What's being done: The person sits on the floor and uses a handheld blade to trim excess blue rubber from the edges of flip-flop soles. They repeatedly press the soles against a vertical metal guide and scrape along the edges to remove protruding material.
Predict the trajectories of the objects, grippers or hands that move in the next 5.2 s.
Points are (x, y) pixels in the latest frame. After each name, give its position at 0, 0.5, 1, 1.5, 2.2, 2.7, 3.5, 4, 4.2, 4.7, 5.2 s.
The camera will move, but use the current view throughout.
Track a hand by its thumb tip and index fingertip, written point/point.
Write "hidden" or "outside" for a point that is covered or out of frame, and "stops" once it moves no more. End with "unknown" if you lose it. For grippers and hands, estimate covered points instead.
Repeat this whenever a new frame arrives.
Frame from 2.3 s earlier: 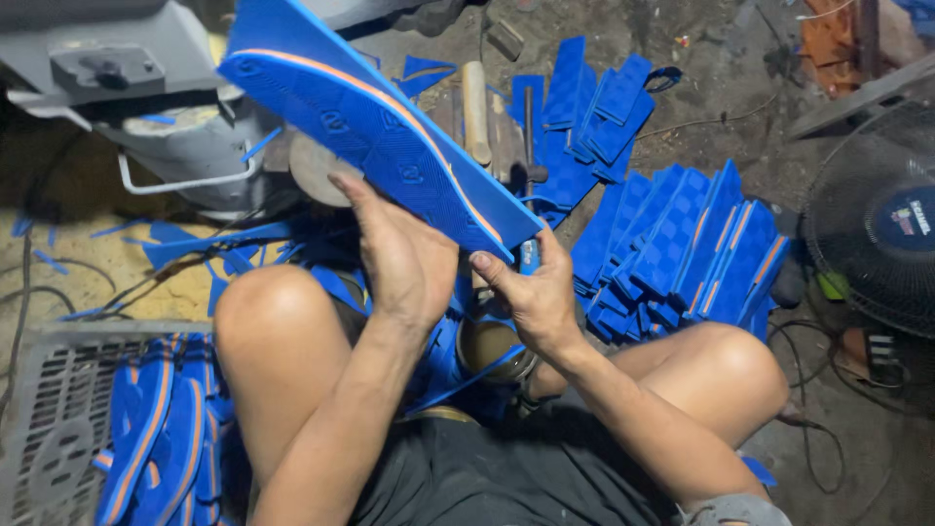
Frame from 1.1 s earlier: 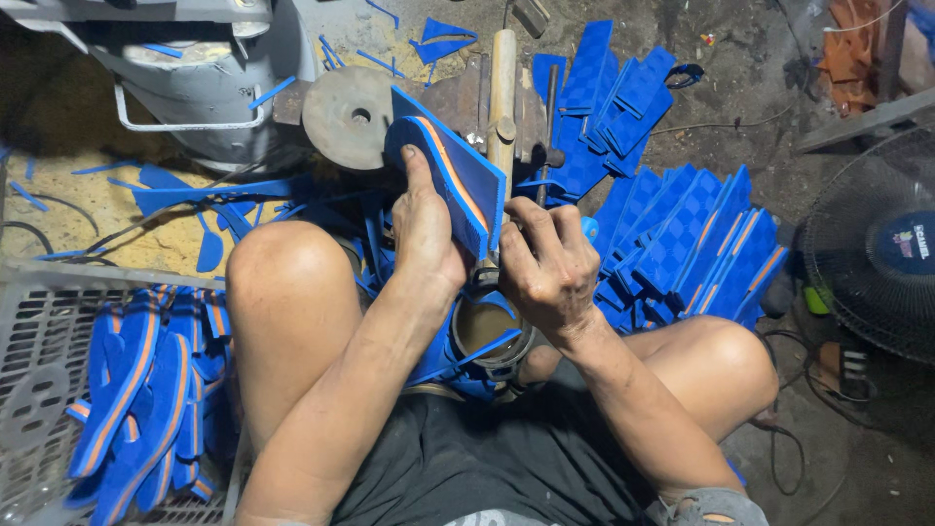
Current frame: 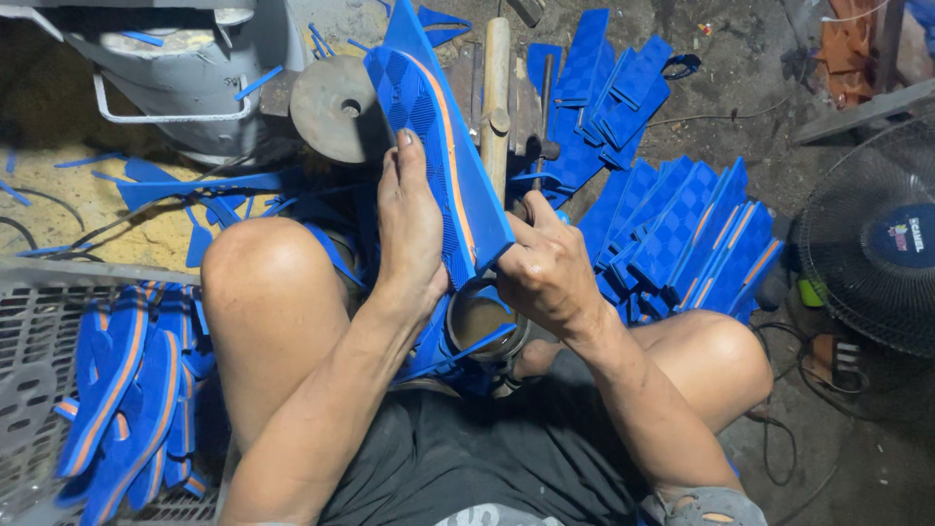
blue flip-flop sole with orange stripe: (441, 153) (460, 157) (476, 170) (490, 185) (500, 195) (511, 212) (518, 229) (501, 250) (509, 258) (490, 242) (505, 254)
blue-handled trimming knife: (541, 222) (549, 214) (560, 198) (572, 185) (589, 169) hidden hidden (561, 165) (552, 171) (557, 193) (553, 205)
left hand: (401, 134)/(438, 135) (423, 144)/(461, 149) (439, 160)/(470, 174) (462, 175)/(493, 194) (481, 161)/(496, 161) (494, 178)/(489, 164) (499, 212)/(501, 200) (494, 185)/(500, 180) (503, 202)/(510, 204) (485, 184)/(493, 214) (505, 212)/(503, 233)
right hand: (504, 262)/(496, 253) (486, 257)/(487, 235) (499, 224)/(498, 197) (510, 194)/(521, 185) (537, 191)/(541, 184) (547, 198)/(547, 163) (559, 157)/(574, 159) (533, 184)/(545, 175) (543, 194)/(557, 178) (549, 203)/(536, 181) (551, 219)/(537, 192)

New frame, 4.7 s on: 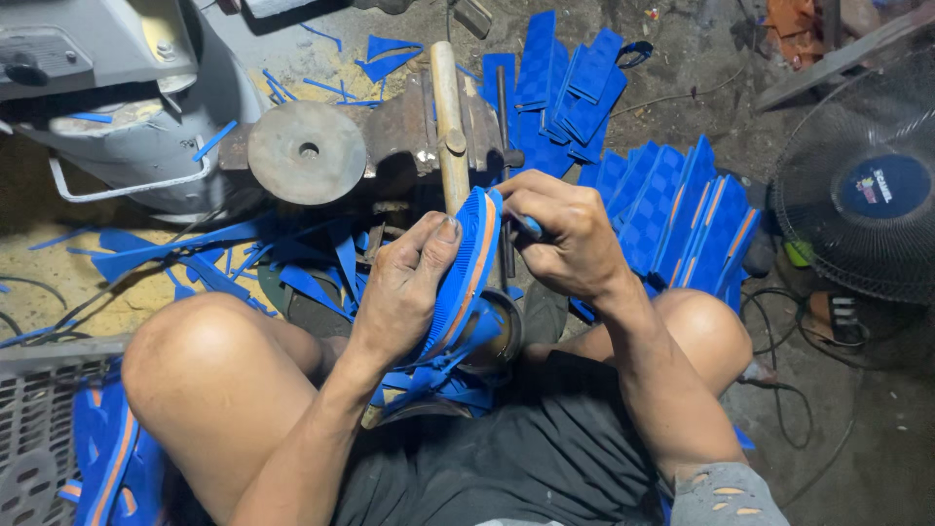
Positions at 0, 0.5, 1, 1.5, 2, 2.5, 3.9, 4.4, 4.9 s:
blue flip-flop sole with orange stripe: (465, 281) (481, 290) (410, 278) (420, 263) (413, 260) (407, 264) (390, 212) (383, 214) (405, 207)
blue-handled trimming knife: (523, 222) (522, 232) (483, 286) hidden hidden hidden (501, 272) (467, 304) (498, 253)
left hand: (449, 227)/(464, 251) (474, 250)/(476, 268) (380, 218)/(425, 251) (389, 206)/(432, 227) (378, 203)/(421, 223) (376, 201)/(412, 235) (369, 185)/(370, 180) (357, 183)/(363, 198) (369, 176)/(376, 197)
right hand: (517, 232)/(500, 213) (523, 245)/(504, 221) (474, 297)/(463, 268) (453, 347)/(441, 332) (436, 336)/(413, 318) (396, 320)/(395, 301) (471, 282)/(461, 277) (445, 308)/(438, 264) (458, 279)/(442, 239)

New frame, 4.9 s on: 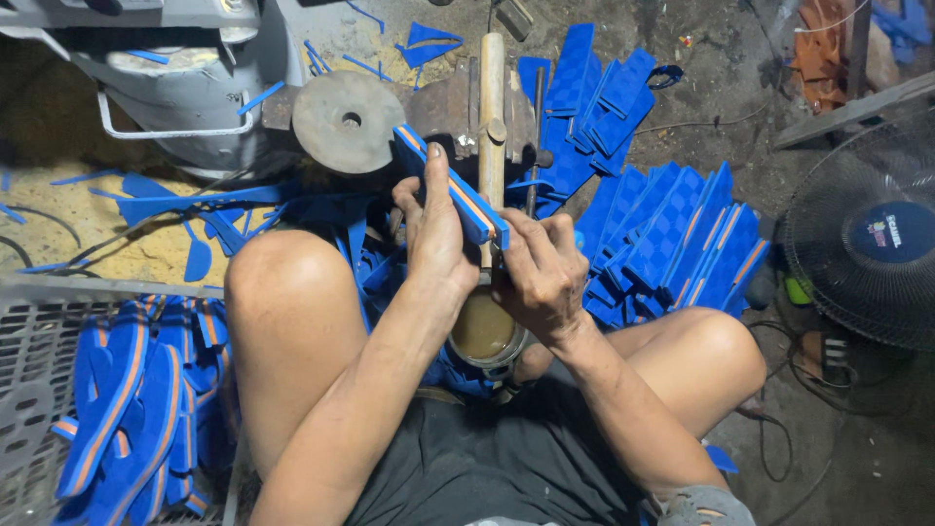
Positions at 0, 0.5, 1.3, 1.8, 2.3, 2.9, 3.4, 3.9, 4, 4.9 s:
blue flip-flop sole with orange stripe: (456, 187) (468, 199) (463, 138) (489, 167) (492, 238) (493, 228) (493, 225) (490, 234) (491, 235) (503, 235)
blue-handled trimming knife: (549, 240) (568, 220) (535, 245) (573, 233) (560, 220) (534, 195) hidden hidden hidden (533, 275)
left hand: (430, 151)/(427, 174) (452, 165)/(434, 183) (434, 144)/(445, 128) (453, 155)/(475, 161) (477, 218)/(489, 238) (491, 255)/(484, 249) (489, 256)/(465, 237) (481, 263)/(461, 248) (472, 250)/(461, 244) (477, 242)/(486, 246)
right hand: (504, 261)/(499, 219) (518, 219)/(517, 210) (525, 245)/(510, 227) (548, 223)/(532, 201) (552, 227)/(558, 217) (533, 198)/(533, 194) (526, 206)/(531, 199) (515, 209)/(514, 212) (512, 211)/(507, 209) (521, 219)/(505, 223)

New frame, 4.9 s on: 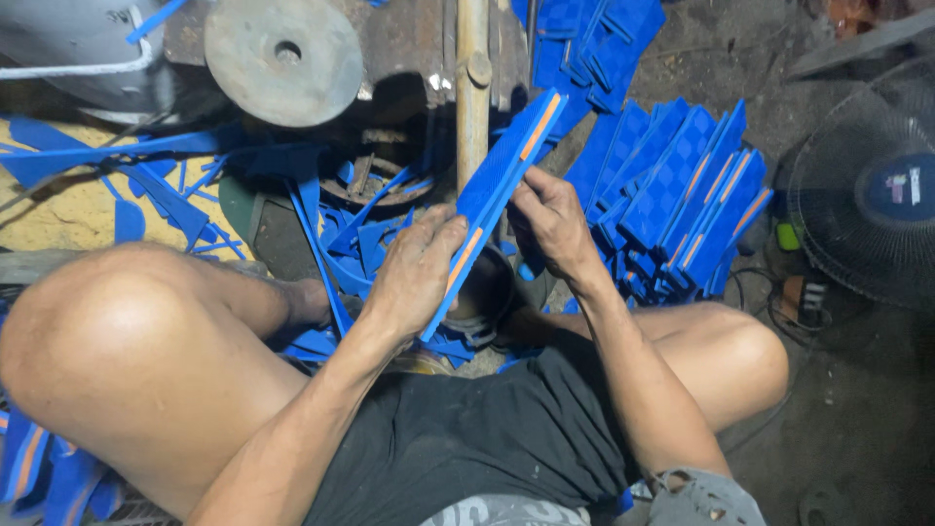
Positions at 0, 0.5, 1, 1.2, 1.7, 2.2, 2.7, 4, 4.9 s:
blue flip-flop sole with orange stripe: (491, 207) (493, 207) (502, 205) (510, 209) (509, 205) (428, 127) (405, 116) (436, 141) (507, 182)
blue-handled trimming knife: (526, 251) (518, 281) (526, 302) (535, 311) (576, 366) (544, 273) (485, 285) (488, 270) (571, 182)
left hand: (458, 219)/(469, 219) (455, 219)/(470, 218) (455, 225)/(461, 216) (459, 231)/(466, 219) (464, 229)/(463, 208) (399, 147)/(425, 164) (380, 144)/(400, 138) (415, 162)/(431, 152) (473, 198)/(498, 197)
right hand: (512, 183)/(493, 186) (494, 214)/(478, 225) (492, 243)/(492, 265) (496, 252)/(500, 277) (520, 317)/(529, 338) (504, 297)/(490, 286) (488, 295)/(475, 250) (473, 265)/(483, 233) (554, 176)/(551, 154)

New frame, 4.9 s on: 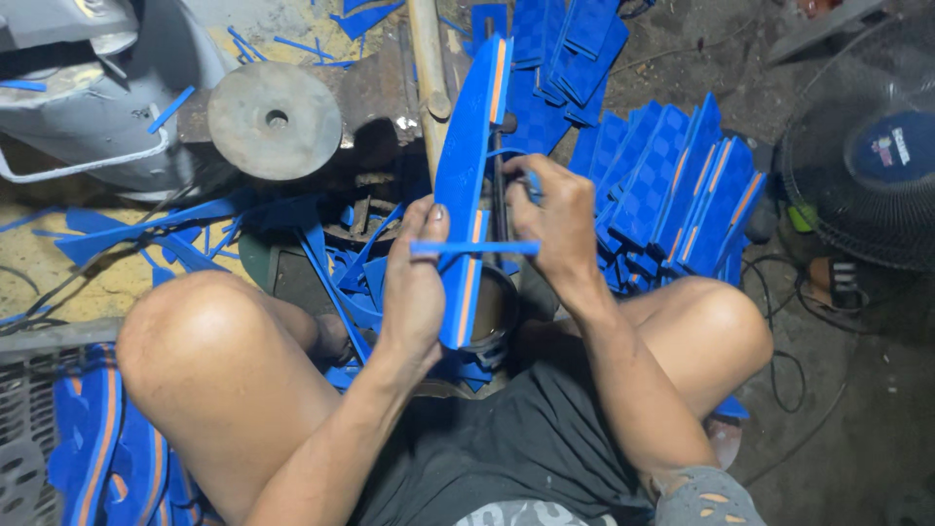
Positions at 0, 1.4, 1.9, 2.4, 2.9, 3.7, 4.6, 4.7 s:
blue flip-flop sole with orange stripe: (467, 190) (368, 151) (440, 197) (453, 219) (452, 219) (454, 218) (472, 192) (474, 190)
blue-handled trimming knife: (532, 183) (457, 299) (547, 209) (497, 192) (481, 190) hidden (492, 306) (498, 307)
left hand: (438, 208)/(464, 205) (342, 168)/(375, 167) (412, 203)/(423, 209) (424, 229)/(441, 241) (422, 227)/(441, 233) (419, 227)/(441, 227) (426, 206)/(453, 208) (428, 205)/(454, 206)
right hand: (516, 180)/(509, 160) (465, 305)/(441, 275) (518, 207)/(517, 195) (494, 194)/(496, 189) (482, 195)/(483, 192) (463, 206)/(453, 194) (465, 235)/(459, 254) (466, 242)/(468, 264)

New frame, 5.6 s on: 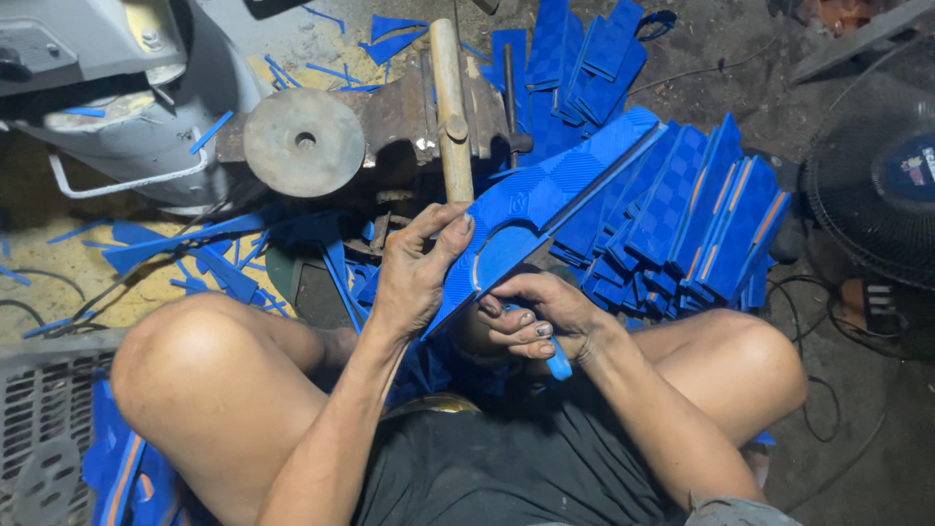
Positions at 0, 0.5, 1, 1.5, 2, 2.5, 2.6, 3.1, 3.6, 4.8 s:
blue flip-flop sole with orange stripe: (526, 212) (397, 162) (389, 174) (390, 171) (411, 180) (416, 184) (417, 185) (439, 199) (467, 240) (463, 265)
blue-handled trimming knife: (544, 342) (514, 288) (463, 304) (465, 297) (466, 277) (465, 260) (464, 252) (548, 209) (511, 231) (490, 256)
left hand: (469, 226)/(482, 220) (393, 183)/(393, 202) (373, 188)/(386, 199) (377, 195)/(385, 197) (398, 199)/(409, 205) (404, 203)/(413, 211) (409, 205)/(417, 210) (411, 212)/(431, 215) (450, 205)/(447, 214) (435, 202)/(457, 195)
right hand: (494, 288)/(503, 311) (495, 317)/(481, 301) (473, 317)/(453, 279) (466, 302)/(457, 278) (453, 280)/(461, 256) (458, 281)/(461, 258) (460, 268)/(464, 247) (517, 200)/(506, 184) (493, 229)/(496, 200) (496, 258)/(491, 236)

